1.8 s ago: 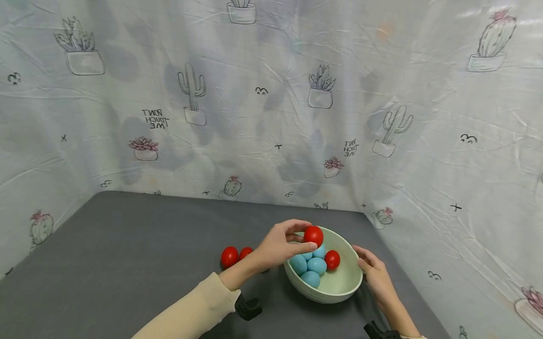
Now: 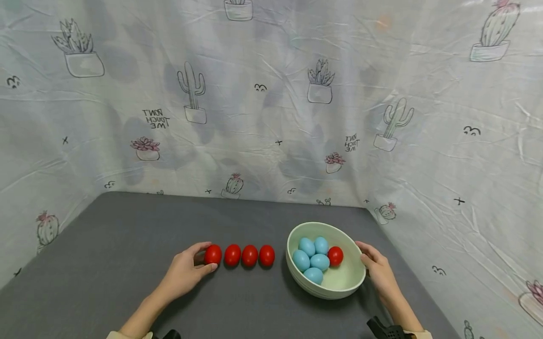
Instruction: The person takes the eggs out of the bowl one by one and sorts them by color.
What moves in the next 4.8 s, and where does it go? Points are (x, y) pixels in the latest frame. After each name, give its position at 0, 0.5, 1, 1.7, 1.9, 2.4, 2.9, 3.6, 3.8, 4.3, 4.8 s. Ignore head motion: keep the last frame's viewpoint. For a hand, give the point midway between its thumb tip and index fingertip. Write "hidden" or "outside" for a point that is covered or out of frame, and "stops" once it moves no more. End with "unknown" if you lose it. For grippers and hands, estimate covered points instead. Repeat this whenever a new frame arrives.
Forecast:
left hand: (210, 256) (212, 257) (211, 257) (213, 259) (212, 259) (210, 258) (210, 251) (275, 239) (297, 241) (329, 245) (339, 246)

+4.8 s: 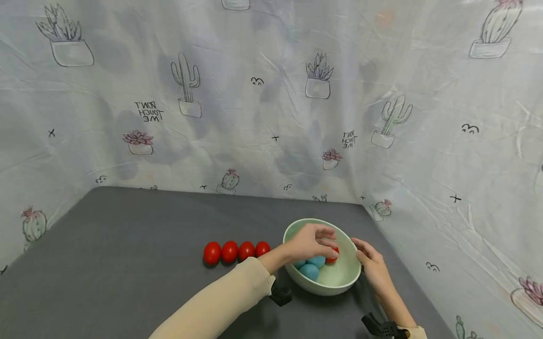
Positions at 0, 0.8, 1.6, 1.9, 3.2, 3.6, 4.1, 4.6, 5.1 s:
red egg: (332, 255) (331, 252) (337, 274) (335, 277) (342, 273) (343, 273) (343, 267) (334, 243) (286, 251)
left hand: (336, 245) (335, 249) (338, 265) (337, 276) (346, 275) (345, 275) (345, 268) (336, 243) (286, 251)

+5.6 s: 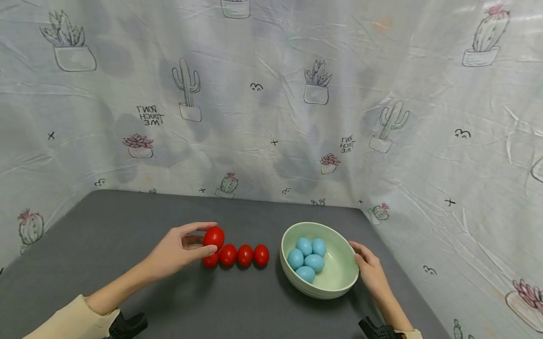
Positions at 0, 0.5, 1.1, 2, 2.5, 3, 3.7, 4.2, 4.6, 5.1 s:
red egg: (214, 238) (185, 249) (190, 254) stops
left hand: (212, 238) (183, 247) (188, 253) (190, 256) (191, 255) (193, 243) (269, 239) (307, 243) (320, 243) (325, 247)

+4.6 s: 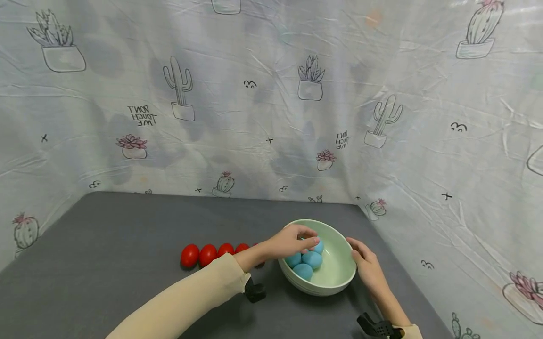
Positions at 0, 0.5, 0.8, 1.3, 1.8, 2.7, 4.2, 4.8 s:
light blue egg: (312, 260) (312, 260) (316, 262) (333, 273) (337, 274) (340, 270) (323, 235) (272, 256)
left hand: (317, 240) (322, 243) (326, 250) (337, 268) (336, 276) (340, 272) (322, 237) (272, 257)

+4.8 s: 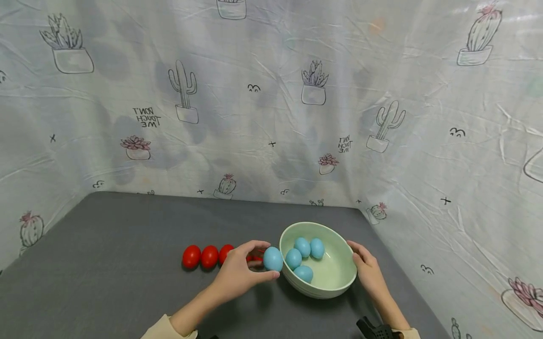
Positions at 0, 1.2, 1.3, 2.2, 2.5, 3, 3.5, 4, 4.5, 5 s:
light blue egg: (272, 260) (259, 280) (258, 280) (258, 281) (257, 284) (249, 278) stops
left hand: (273, 262) (259, 282) (259, 282) (258, 275) (258, 270) (271, 263) (310, 251) (321, 239) (322, 240) (325, 244)

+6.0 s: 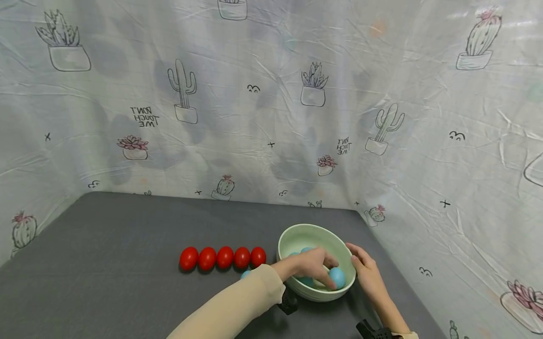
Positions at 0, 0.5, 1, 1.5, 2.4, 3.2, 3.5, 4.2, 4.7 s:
light blue egg: (248, 276) (248, 276) (248, 276) (248, 276) (248, 276) (248, 276) (248, 276) (250, 294) (256, 293)
light blue egg: (336, 278) (341, 275) (340, 265) (324, 263) (261, 274) (228, 280) (230, 283) (232, 285) (236, 286)
left hand: (337, 281) (344, 277) (343, 269) (327, 267) (263, 278) (229, 283) (231, 287) (232, 291) (235, 292)

